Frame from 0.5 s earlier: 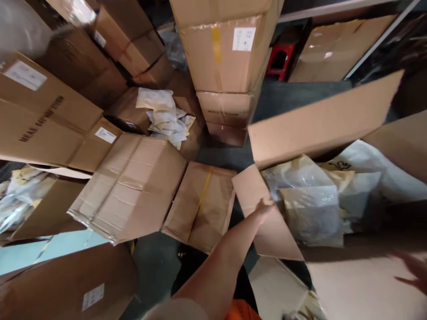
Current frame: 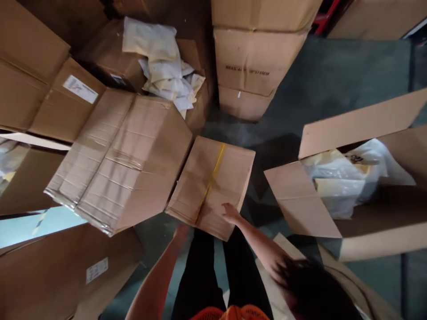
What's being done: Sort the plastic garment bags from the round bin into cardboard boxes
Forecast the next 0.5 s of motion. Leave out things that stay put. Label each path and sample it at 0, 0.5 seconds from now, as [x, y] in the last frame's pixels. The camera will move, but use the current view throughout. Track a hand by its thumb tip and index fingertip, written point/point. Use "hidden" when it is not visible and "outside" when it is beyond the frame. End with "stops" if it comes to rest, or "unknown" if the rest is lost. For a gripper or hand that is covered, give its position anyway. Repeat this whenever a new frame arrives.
cardboard box with yellow tape: [212, 187] [205, 182]
right hand: [221, 212]/[220, 206] [183, 198]/[183, 199]

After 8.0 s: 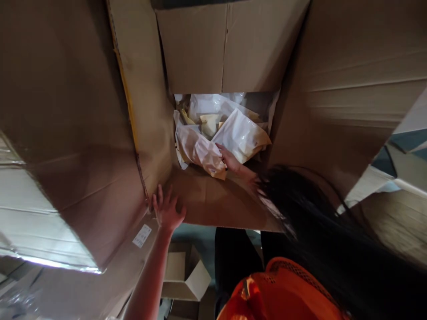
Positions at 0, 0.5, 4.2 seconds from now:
white and yellow plastic garment bag: [232, 147] [223, 147] hidden
left hand: [182, 203]/[180, 196] [183, 206]/[181, 200] [222, 154]/[199, 139]

